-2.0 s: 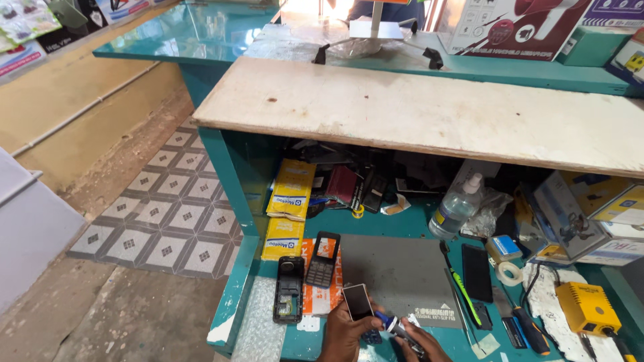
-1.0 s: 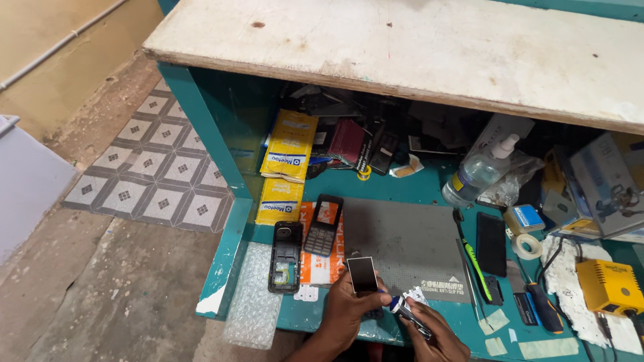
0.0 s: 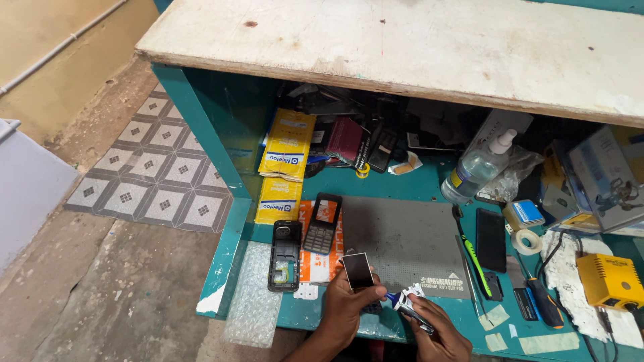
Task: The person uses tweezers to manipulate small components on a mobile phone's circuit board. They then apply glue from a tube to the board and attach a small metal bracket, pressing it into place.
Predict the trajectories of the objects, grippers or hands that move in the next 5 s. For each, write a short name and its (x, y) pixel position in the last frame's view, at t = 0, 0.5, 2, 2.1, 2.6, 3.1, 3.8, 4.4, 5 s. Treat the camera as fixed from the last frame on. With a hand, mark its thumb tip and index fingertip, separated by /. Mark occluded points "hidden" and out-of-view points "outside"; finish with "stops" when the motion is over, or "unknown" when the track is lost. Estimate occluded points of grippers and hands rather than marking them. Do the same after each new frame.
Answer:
phone circuit board with LCD screen: (360, 280) (359, 277) (367, 256) (366, 257) (368, 265) stops
glue tube with blue nozzle: (415, 313) (420, 317) (402, 306) (402, 307) (404, 312) (405, 312) (405, 312) (405, 311) hidden
left hand: (383, 290)/(372, 272) (379, 283)/(370, 270) (390, 265)/(380, 255) (388, 266)/(378, 256) (388, 272)/(377, 265) stops
right hand: (411, 319)/(414, 303) (413, 320)/(418, 305) (400, 306)/(409, 298) (399, 306)/(408, 299) (400, 312)/(407, 303) (400, 312)/(408, 303) (402, 311)/(409, 304) (404, 312)/(412, 304) (605, 355)/(606, 343)

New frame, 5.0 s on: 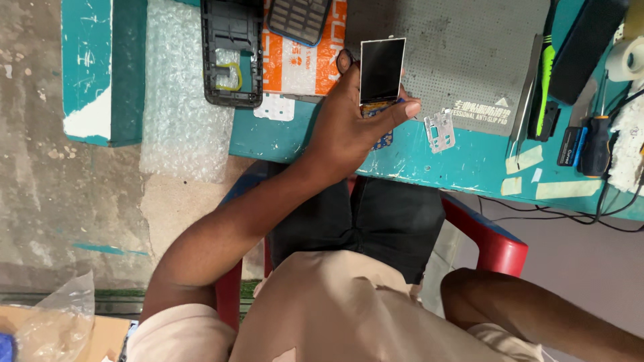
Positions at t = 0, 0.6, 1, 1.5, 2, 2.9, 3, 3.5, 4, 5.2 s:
glue tube with blue nozzle: hidden hidden hidden (447, 274) (435, 237) (412, 166) stops
left hand: (416, 108)/(397, 91) (415, 111)/(400, 91) (416, 109)/(402, 77) (414, 114)/(399, 79) (416, 110)/(406, 77) (404, 104)/(389, 83) (405, 105)/(390, 88) stops
right hand: (642, 250)/outside (636, 247)/(640, 242) (623, 247)/(629, 244) (459, 283)/(456, 258) (641, 270)/outside (403, 162)/(423, 153) (402, 162)/(422, 155) stops

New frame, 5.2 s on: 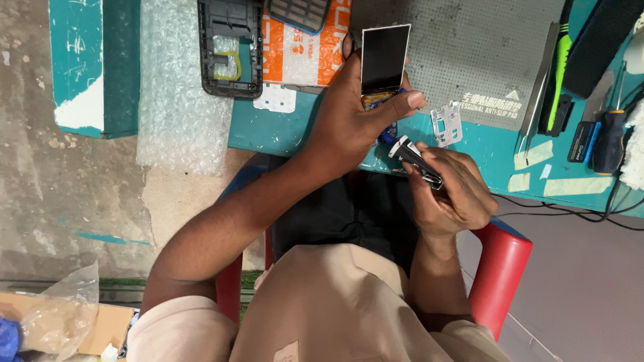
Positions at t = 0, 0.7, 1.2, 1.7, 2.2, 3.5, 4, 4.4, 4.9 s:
phone circuit board with LCD screen: (382, 79) (384, 82) (388, 84) (389, 87) (391, 88) (398, 94) stops
glue tube with blue nozzle: (416, 161) (493, 171) (492, 167) (490, 163) (468, 158) (478, 159) stops
left hand: (419, 98)/(403, 82) (420, 99)/(405, 74) (419, 99)/(408, 72) (418, 103)/(408, 69) (420, 103)/(413, 73) (422, 115)/(422, 84) (424, 117)/(425, 85) stops
right hand: (411, 158)/(427, 151) (491, 179)/(510, 165) outside (477, 167)/(505, 156) (455, 157)/(488, 151) (465, 158)/(498, 154) (463, 156)/(494, 150) (461, 157)/(502, 149) (463, 157)/(499, 154)

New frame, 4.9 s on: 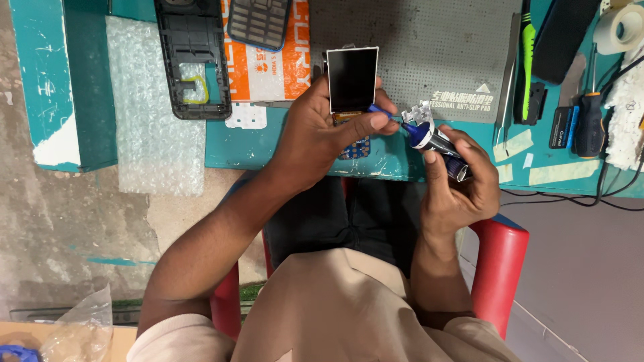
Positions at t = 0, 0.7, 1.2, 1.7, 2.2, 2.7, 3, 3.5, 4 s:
phone circuit board with LCD screen: (352, 100) (358, 108) (355, 107) (357, 107) (357, 109) (358, 113) (359, 115) (363, 116) (366, 120)
blue glue tube cap: (379, 112) (381, 120) (378, 119) (379, 119) (379, 120) (375, 122) (375, 124) (375, 126) (374, 137)
left hand: (380, 121)/(375, 83) (384, 129)/(383, 98) (381, 127)/(380, 96) (381, 127)/(382, 98) (382, 128)/(382, 99) (382, 130)/(382, 100) (383, 131)/(384, 103) (384, 134)/(386, 105) (386, 146)/(386, 116)
right hand: (429, 149)/(461, 143) (423, 149)/(462, 146) (423, 150)/(462, 146) (422, 149)/(461, 146) (421, 150)/(460, 147) (421, 150)/(458, 145) (420, 151)/(455, 144) (421, 151)/(451, 148) (417, 162)/(453, 155)

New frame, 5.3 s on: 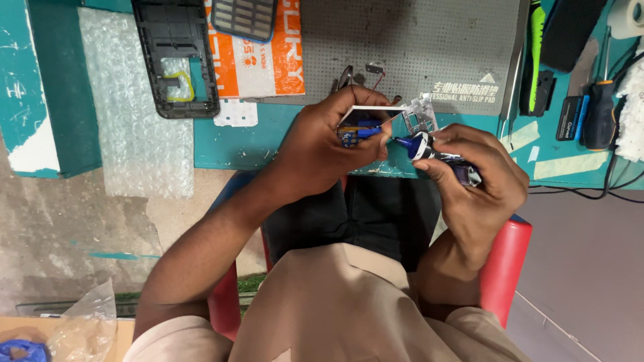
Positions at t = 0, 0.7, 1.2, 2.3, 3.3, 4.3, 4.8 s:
blue glue tube cap: (369, 132) (370, 130) (369, 128) (373, 132) (402, 149) (398, 135) (397, 134)
right hand: (413, 157)/(442, 145) (411, 157)/(441, 143) (411, 158)/(440, 142) (411, 160)/(436, 143) (412, 166)/(442, 146) (407, 152)/(438, 131) (404, 150)/(435, 132)

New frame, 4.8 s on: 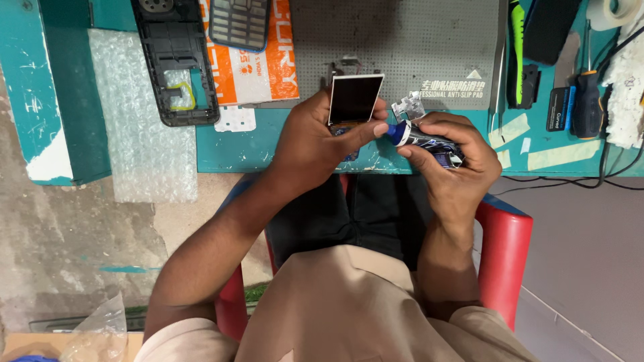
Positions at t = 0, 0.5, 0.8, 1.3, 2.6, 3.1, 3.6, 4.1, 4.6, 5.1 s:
phone circuit board with LCD screen: (352, 112) (353, 111) (350, 109) (353, 111) (351, 112) (350, 113) (355, 107) (343, 104) (339, 97) (331, 92)
glue tube with blue nozzle: (428, 143) (430, 143) (429, 144) (431, 147) outside outside outside (580, 12) stops
small metal bracket: (408, 108) (408, 108) (408, 108) (408, 108) (408, 108) (408, 108) (408, 108) (414, 123) (423, 138) (395, 143)
blue glue tube cap: (388, 130) (386, 128) (383, 130) (385, 131) outside hidden hidden hidden hidden hidden
left hand: (383, 129)/(377, 106) (385, 134)/(378, 107) (380, 136)/(377, 103) (384, 136)/(378, 105) (368, 108)/(380, 99) (366, 108)/(377, 98) (342, 92)/(380, 95) (311, 84)/(372, 83) (306, 78)/(367, 72) (300, 76)/(356, 64)
right hand: (397, 146)/(426, 126) (398, 148)/(426, 128) (398, 148)/(425, 126) (398, 149)/(425, 131) (641, 82)/outside (579, 13)/outside (590, 26)/outside (399, 152)/(431, 120) (432, 148)/(440, 137) (396, 158)/(412, 144)

